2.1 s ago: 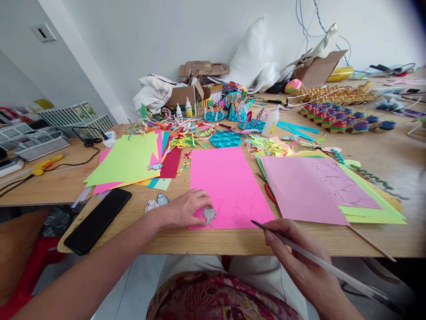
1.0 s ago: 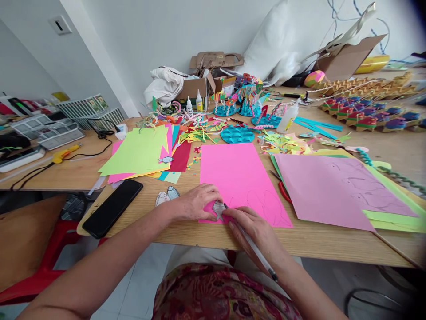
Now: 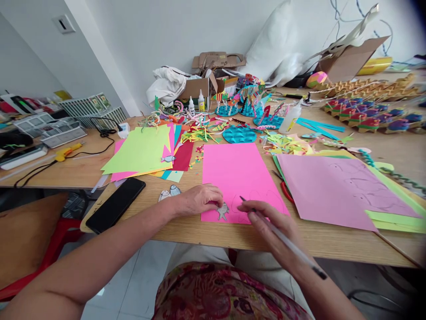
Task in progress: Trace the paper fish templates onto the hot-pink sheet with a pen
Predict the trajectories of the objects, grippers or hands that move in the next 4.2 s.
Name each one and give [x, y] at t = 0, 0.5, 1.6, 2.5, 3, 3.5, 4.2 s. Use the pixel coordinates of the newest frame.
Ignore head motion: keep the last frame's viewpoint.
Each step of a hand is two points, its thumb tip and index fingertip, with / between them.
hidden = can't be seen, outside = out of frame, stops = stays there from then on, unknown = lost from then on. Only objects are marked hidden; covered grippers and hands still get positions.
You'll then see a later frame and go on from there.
clear pen with black ends: [282, 237] [274, 235] [248, 253] [244, 252] [265, 242] [278, 230] [254, 200]
left hand: [220, 208]/[222, 212] [211, 197]/[219, 208] [212, 206]/[223, 210] [211, 208]/[225, 209] [210, 208]/[226, 209] [214, 211]/[226, 210] [217, 215]/[225, 211]
right hand: [248, 214]/[240, 207] [247, 215]/[240, 211] [226, 230]/[219, 221] [226, 231]/[219, 221] [242, 219]/[232, 211] [248, 211]/[237, 209] [232, 199]/[231, 201]

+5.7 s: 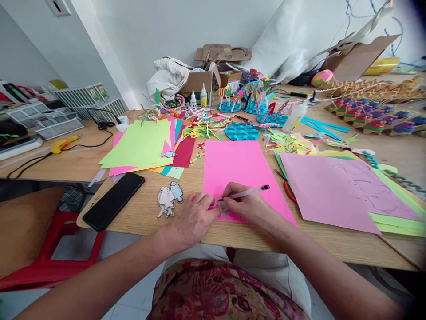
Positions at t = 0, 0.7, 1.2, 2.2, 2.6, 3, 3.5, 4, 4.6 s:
clear pen with black ends: [244, 193] [247, 191] [248, 191] [249, 191] [249, 192] [252, 195] [258, 204] [261, 210] [264, 213]
right hand: [226, 202]/[224, 202] [230, 196]/[228, 197] [231, 197]/[230, 197] [231, 196]/[231, 198] [232, 196]/[231, 198] [234, 198]/[233, 200] [238, 204]/[237, 207] [240, 209]/[237, 210] [240, 210]/[239, 212]

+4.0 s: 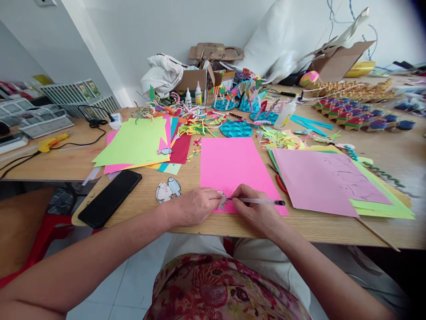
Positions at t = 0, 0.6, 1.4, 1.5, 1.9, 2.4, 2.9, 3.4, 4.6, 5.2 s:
clear pen with black ends: [256, 201] [259, 203] [258, 202] [262, 202] [258, 203] [259, 206] [259, 206] [259, 204] [257, 204] [254, 214]
right hand: [236, 200]/[234, 202] [237, 201]/[235, 204] [237, 201]/[236, 204] [238, 201]/[238, 204] [237, 201]/[237, 204] [237, 203]/[236, 207] [238, 204]/[237, 208] [238, 204]/[237, 208] [235, 203]/[235, 207] [231, 207]/[230, 211]

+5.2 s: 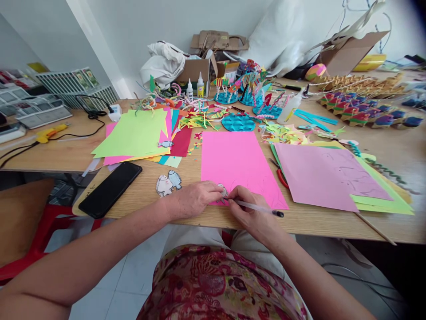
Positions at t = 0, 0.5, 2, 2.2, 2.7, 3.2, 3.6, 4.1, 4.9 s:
right hand: [231, 199]/[230, 203] [232, 197]/[232, 203] [236, 207]/[234, 211] [235, 207]/[234, 211] [232, 202]/[230, 206] [229, 200]/[229, 204] stops

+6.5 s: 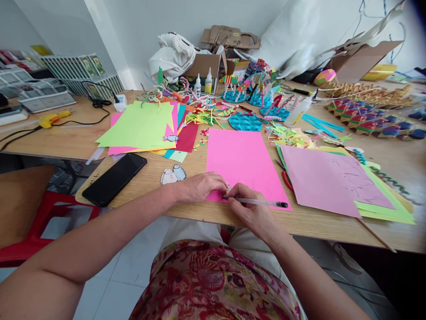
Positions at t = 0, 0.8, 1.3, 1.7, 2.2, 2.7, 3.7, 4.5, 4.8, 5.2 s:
clear pen with black ends: [256, 202] [256, 203] [257, 203] [259, 198] [256, 197] [254, 196] [267, 214] [266, 202] [271, 193] [255, 189]
left hand: [219, 191]/[227, 198] [220, 190]/[226, 199] [219, 190]/[227, 199] [221, 189]/[228, 197] [224, 196]/[227, 195] [223, 197]/[228, 193] [222, 196]/[230, 190] [225, 191]/[227, 197] [223, 185]/[224, 195] [223, 183]/[224, 194]
right hand: [231, 198]/[228, 201] [231, 201]/[229, 203] [234, 200]/[232, 203] [233, 195]/[232, 198] [232, 196]/[231, 198] [231, 194]/[230, 196] [244, 197]/[233, 195] [244, 188]/[235, 190] [243, 190]/[240, 191] [233, 194]/[230, 195]

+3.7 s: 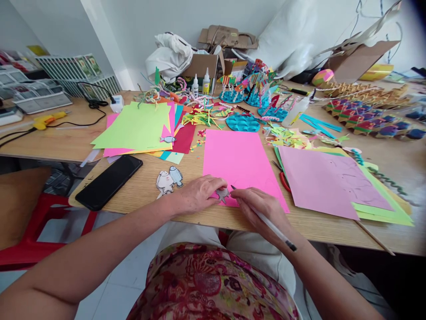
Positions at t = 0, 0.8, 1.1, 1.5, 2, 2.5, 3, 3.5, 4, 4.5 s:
clear pen with black ends: [263, 218] [262, 205] [267, 196] [251, 192] [250, 194] stops
left hand: [218, 199]/[227, 192] [221, 194]/[224, 199] [219, 188]/[220, 197] [219, 185]/[220, 196] [219, 186]/[221, 197] [221, 187]/[220, 196] [220, 183]/[221, 194] stops
right hand: [240, 200]/[229, 198] [240, 191]/[231, 193] [238, 192]/[236, 193] [229, 196]/[226, 198] [227, 196]/[225, 198] [226, 194]/[224, 196] stops

